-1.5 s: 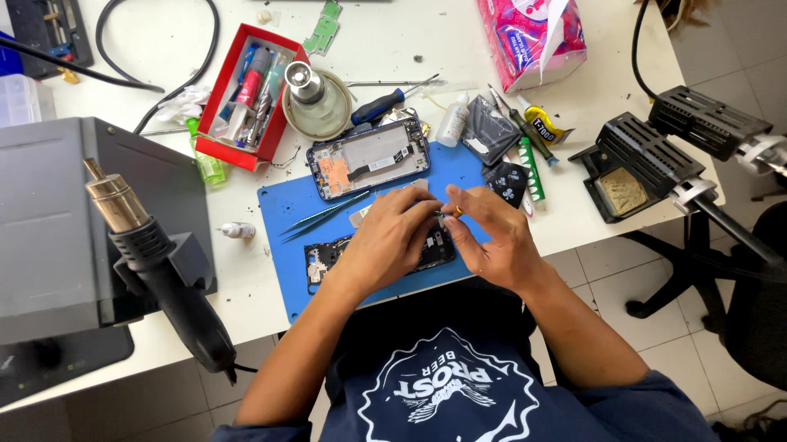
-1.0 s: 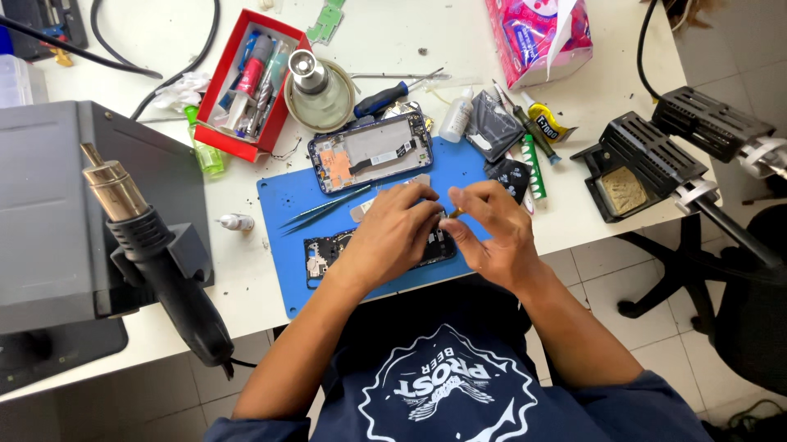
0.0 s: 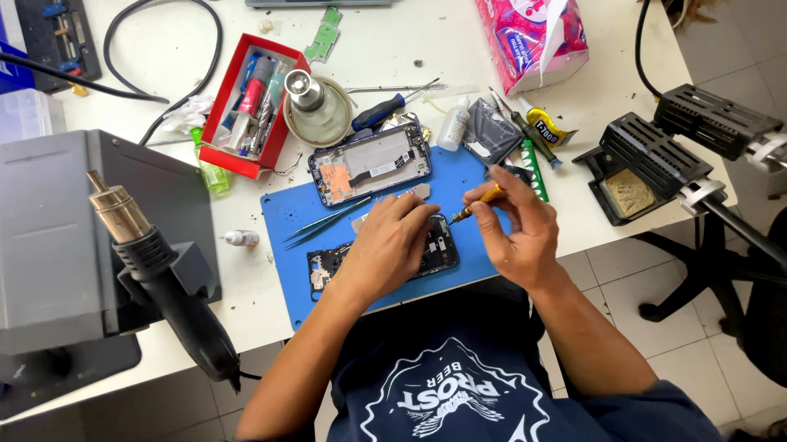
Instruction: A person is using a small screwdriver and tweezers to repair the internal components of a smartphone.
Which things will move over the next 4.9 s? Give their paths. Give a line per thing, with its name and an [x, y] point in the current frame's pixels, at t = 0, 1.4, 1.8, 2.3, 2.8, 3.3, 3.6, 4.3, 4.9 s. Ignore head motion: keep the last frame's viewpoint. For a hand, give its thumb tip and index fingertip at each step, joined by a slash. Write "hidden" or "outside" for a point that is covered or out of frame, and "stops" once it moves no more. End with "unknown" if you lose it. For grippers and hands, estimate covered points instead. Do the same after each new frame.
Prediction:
gold precision screwdriver: [483, 200] [488, 184] [462, 205] [442, 223] [439, 224] [436, 225] [438, 227] [443, 232] hidden
left hand: [427, 226]/[439, 213] [434, 212]/[441, 194] [420, 231]/[429, 223] [421, 235]/[427, 230] [422, 235]/[421, 235] [418, 236]/[420, 234] [420, 236]/[437, 226] [448, 242]/[440, 235] [444, 246]/[438, 234]
right hand: [473, 208]/[486, 170] [485, 179]/[516, 145] [452, 210]/[469, 178] [440, 223]/[447, 197] [430, 236]/[422, 223] [429, 247]/[422, 237] [436, 248]/[429, 233] [441, 237]/[434, 226] [437, 242]/[425, 229]

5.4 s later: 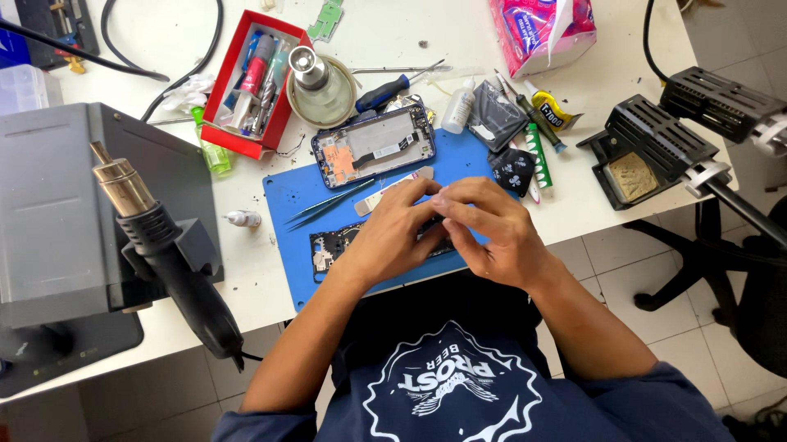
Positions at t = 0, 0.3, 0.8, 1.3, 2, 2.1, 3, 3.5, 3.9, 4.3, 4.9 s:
gold precision screwdriver: hidden hidden hidden hidden hidden hidden [453, 206] [483, 185] [497, 176] [494, 191] [483, 202]
left hand: [447, 230]/[448, 215] [447, 226]/[446, 216] [437, 223]/[443, 196] [474, 250]/[477, 252] [438, 226]/[446, 196] [443, 230]/[449, 213] [422, 221]/[436, 201] [435, 223]/[439, 202] [440, 199]/[441, 198] [443, 223]/[446, 191] [440, 250]/[440, 204]
right hand: [445, 216]/[434, 209] [444, 212]/[435, 200] [447, 197]/[438, 178] [450, 195]/[443, 174] [450, 212]/[435, 192] [447, 217]/[436, 202] [444, 217]/[438, 186] [476, 192]/[491, 149] [501, 170]/[526, 133] [494, 185]/[514, 151] [475, 200]/[483, 173]

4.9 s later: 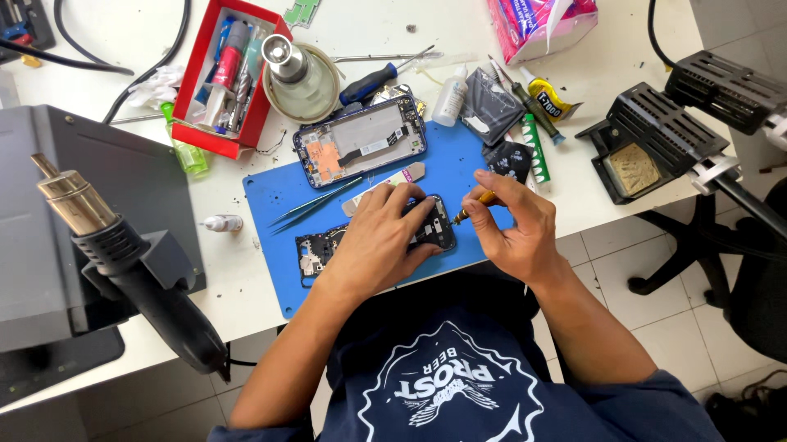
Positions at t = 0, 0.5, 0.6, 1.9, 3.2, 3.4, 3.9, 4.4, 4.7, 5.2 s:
gold precision screwdriver: [477, 203] hidden hidden hidden hidden [461, 214] [470, 201] [490, 193] [492, 190] [494, 180]
left hand: [434, 251]/[432, 202] [434, 251]/[432, 203] [434, 251]/[432, 203] [458, 236]/[449, 220] [459, 255]/[447, 209] [436, 235]/[442, 210] [422, 226]/[438, 209] [441, 232]/[436, 224] stops
right hand: [469, 200]/[477, 172] [450, 223]/[438, 210] [452, 227]/[441, 211] [458, 224]/[449, 222] [457, 221]/[442, 199] [457, 218]/[443, 193] [455, 211]/[459, 174] [482, 190]/[499, 152] [486, 185]/[502, 150] [494, 168]/[511, 136]

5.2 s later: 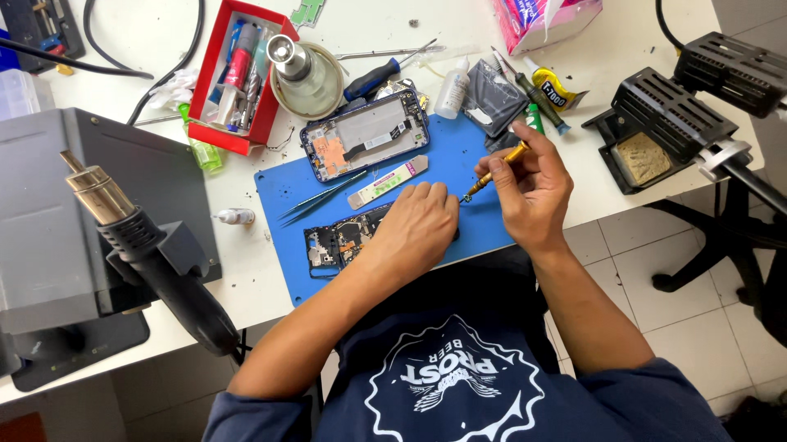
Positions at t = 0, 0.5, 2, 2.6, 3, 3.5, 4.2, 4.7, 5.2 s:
gold precision screwdriver: [496, 171] [497, 171] [477, 199] hidden hidden hidden hidden hidden hidden
left hand: [441, 225]/[440, 215] [451, 201]/[447, 197] [432, 245]/[433, 190] [433, 244]/[434, 190] [434, 244]/[433, 190] [434, 245]/[434, 190] [466, 230]/[460, 218] stops
right hand: [495, 159]/[512, 126] [498, 157]/[516, 125] [470, 197]/[480, 167] [448, 219]/[451, 199] [447, 220]/[454, 201] [447, 227]/[441, 217] [454, 221]/[442, 208] stops

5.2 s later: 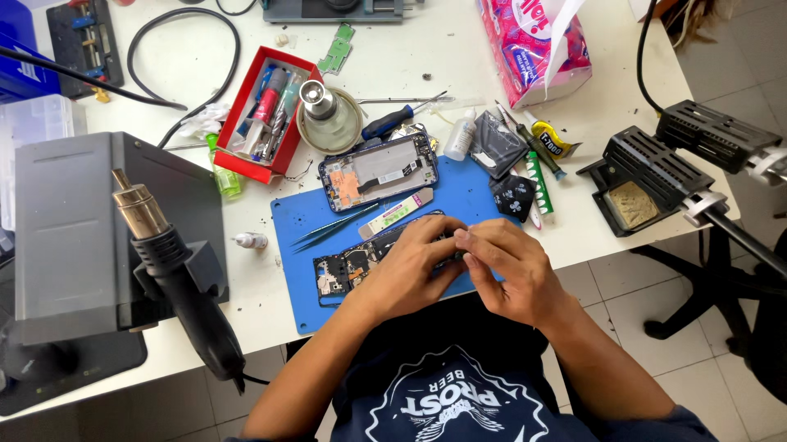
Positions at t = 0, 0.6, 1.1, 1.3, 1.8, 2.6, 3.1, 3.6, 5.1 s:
left hand: [468, 266]/[469, 254] [465, 265]/[463, 251] [468, 258]/[464, 247] [469, 263]/[465, 253] [469, 263]/[469, 248] [446, 268]/[461, 241] [437, 248]/[454, 230] [439, 241]/[451, 226] [422, 246]/[429, 237]
right hand: [463, 254]/[451, 239] [454, 257]/[448, 242] [462, 249]/[453, 234] [460, 259]/[452, 240] [465, 252]/[454, 248] [466, 250]/[460, 226] [456, 254]/[450, 226] [463, 248]/[464, 216] [471, 237]/[484, 205]

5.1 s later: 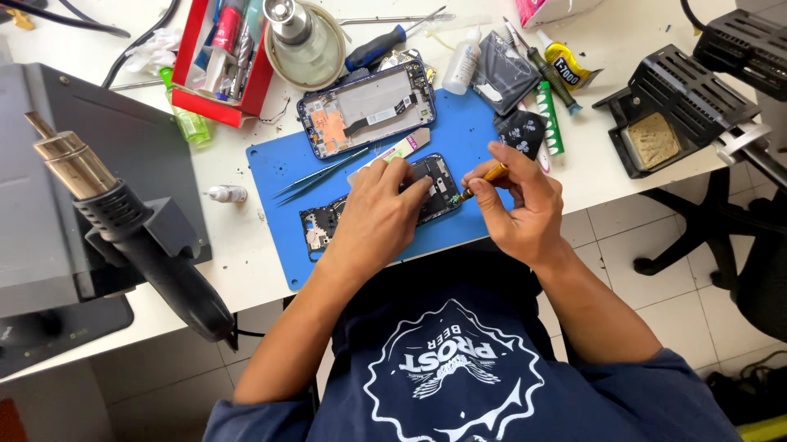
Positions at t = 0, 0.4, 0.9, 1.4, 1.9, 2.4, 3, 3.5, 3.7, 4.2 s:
right hand: [475, 182]/[492, 144] [469, 184]/[483, 150] [443, 203]/[442, 183] [450, 209]/[436, 196] [448, 206]/[430, 193] [451, 212]/[434, 203] [450, 222]/[438, 207] [455, 217]/[441, 212] [452, 215]/[440, 208] [461, 209]/[442, 193]

